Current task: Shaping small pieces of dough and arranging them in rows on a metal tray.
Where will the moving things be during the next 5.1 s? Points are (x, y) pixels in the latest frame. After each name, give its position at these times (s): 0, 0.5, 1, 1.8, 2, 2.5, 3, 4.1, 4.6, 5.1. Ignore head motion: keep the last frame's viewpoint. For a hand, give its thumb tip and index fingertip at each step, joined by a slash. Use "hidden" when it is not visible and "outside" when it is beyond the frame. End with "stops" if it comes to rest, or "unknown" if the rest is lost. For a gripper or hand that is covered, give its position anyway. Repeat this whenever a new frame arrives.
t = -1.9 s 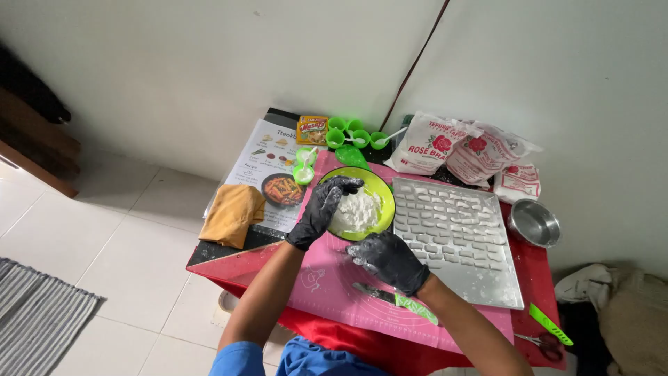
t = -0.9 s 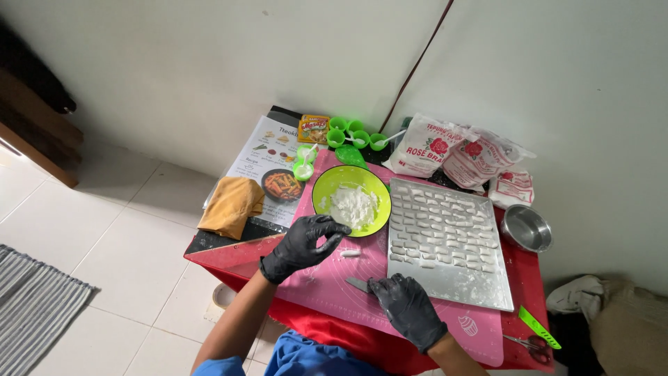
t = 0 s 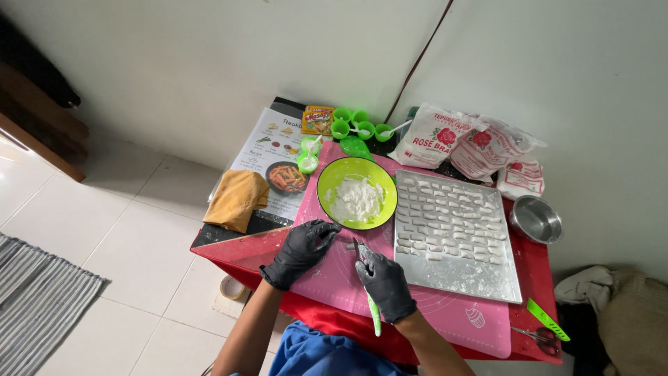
knife with green patterned handle: (367, 285) (359, 286) (365, 285) (376, 290) (376, 288) (379, 289) (377, 289) (399, 279) (404, 280) (373, 283)
left hand: (334, 234)/(338, 227) (333, 234)/(336, 227) (332, 233)/(336, 227) (355, 250)/(351, 226) (361, 252)/(363, 238) (344, 242)/(348, 231) (344, 244)/(349, 233) (375, 243)/(378, 222) (372, 211)/(377, 202) (363, 180)/(371, 172)
right hand: (359, 263)/(365, 264) (354, 265)/(355, 253) (357, 258)/(362, 260) (366, 265)/(368, 256) (370, 263)/(373, 260) (372, 262)/(375, 266) (369, 266)/(373, 259) (395, 258)/(391, 247) (397, 259)/(391, 259) (356, 272)/(344, 268)

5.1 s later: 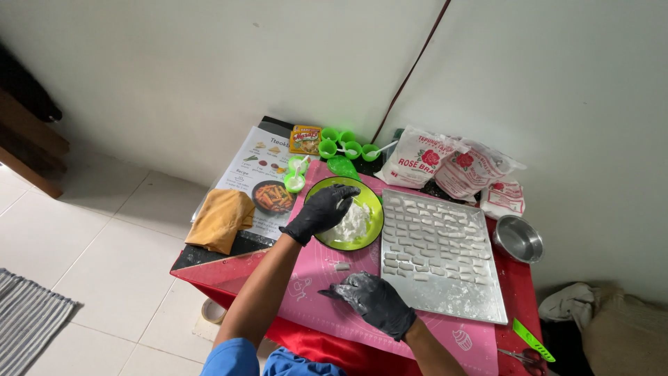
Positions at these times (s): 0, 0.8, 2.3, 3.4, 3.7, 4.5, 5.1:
short white dough log: (341, 266) hidden (422, 276) hidden hidden hidden hidden
left hand: (350, 199)/(358, 191) (351, 205)/(355, 198) (350, 207)/(354, 200) (333, 202)/(338, 195) (336, 192)/(338, 187) (332, 185)/(335, 182) (331, 185)/(334, 180)
right hand: (343, 293)/(331, 288) (338, 274)/(327, 262) (434, 285)/(437, 271) (343, 234)/(344, 205) (332, 229)/(333, 207) (312, 228)/(316, 213) (326, 234)/(325, 218)

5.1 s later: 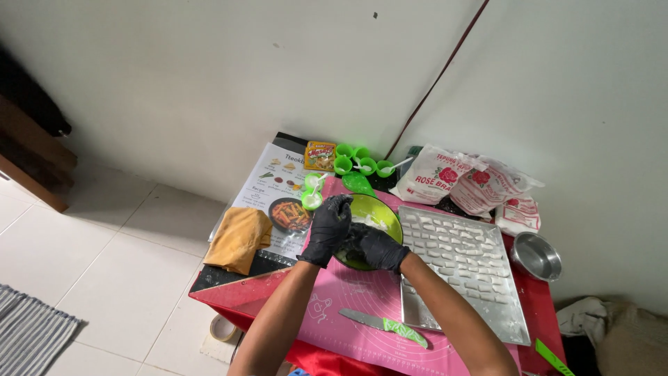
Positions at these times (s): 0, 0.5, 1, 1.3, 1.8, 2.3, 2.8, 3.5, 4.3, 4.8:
small white dough lump: hidden hidden hidden (368, 232) (363, 226) (372, 221) (369, 220) (370, 224) (371, 223) (382, 210)
left hand: (347, 204)/(350, 199) (348, 205)/(351, 200) (349, 204)/(352, 199) (350, 204)/(352, 199) (350, 204)/(353, 199) (352, 205)/(354, 199) (353, 208)/(356, 202) (354, 208)/(356, 202) (355, 209)/(357, 204) (364, 216)/(372, 202)
right hand: (342, 254)/(340, 237) (331, 259)/(341, 252) (347, 245)/(347, 241) (362, 234)/(364, 230) (362, 226)/(360, 223) (373, 223)/(370, 214) (369, 252)/(367, 229) (367, 238)/(374, 231) (368, 227)/(372, 225) (376, 214)/(378, 203)

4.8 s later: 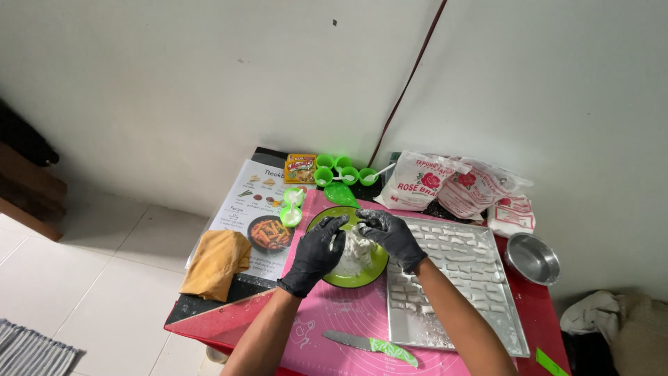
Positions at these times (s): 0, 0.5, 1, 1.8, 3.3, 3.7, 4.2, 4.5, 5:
small white dough lump: (361, 225) (362, 236) (357, 237) (358, 235) (364, 241) (367, 243) (380, 231) (374, 228) (370, 230)
left hand: (342, 233)/(348, 218) (363, 253)/(360, 234) (357, 247)/(356, 236) (355, 246)/(355, 235) (360, 253)/(356, 246) (362, 253)/(358, 246) (350, 244)/(352, 238) (346, 244)/(349, 237) (352, 237)/(350, 217)
right hand: (355, 230)/(357, 217) (363, 231)/(367, 223) (361, 235)/(362, 223) (356, 242)/(360, 225) (355, 249)/(361, 231) (359, 248)/(363, 235) (376, 231)/(380, 219) (373, 232)/(374, 218) (372, 233)/(371, 221)

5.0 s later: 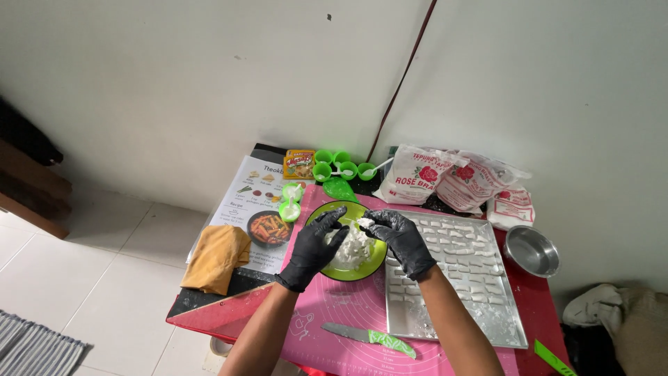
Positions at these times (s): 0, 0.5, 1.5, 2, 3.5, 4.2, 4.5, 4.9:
small white dough lump: (365, 222) (349, 229) (340, 228) (334, 229) (335, 224) stops
left hand: (348, 230)/(346, 210) (355, 233)/(353, 217) (346, 224)/(347, 214) (332, 218)/(337, 223) (332, 227)/(339, 224) (343, 226)/(349, 217) (345, 224)/(351, 218) (343, 223)/(348, 238)
right hand: (367, 226)/(367, 213) (354, 237)/(359, 229) (350, 252)/(349, 244) (348, 255)/(346, 247) (346, 261)/(344, 252) stops

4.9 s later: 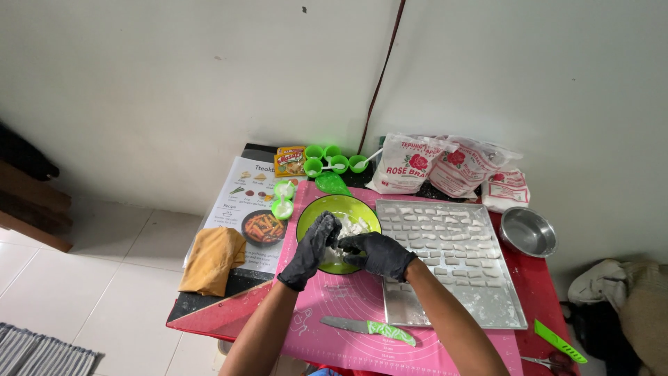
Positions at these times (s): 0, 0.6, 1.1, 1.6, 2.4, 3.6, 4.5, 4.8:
left hand: (333, 218)/(339, 233) (320, 212)/(330, 221) (331, 216)/(338, 210) (326, 214)/(339, 216) (332, 217)/(337, 206) (332, 219)/(338, 221) (328, 217)/(336, 208) (327, 220)/(336, 225)

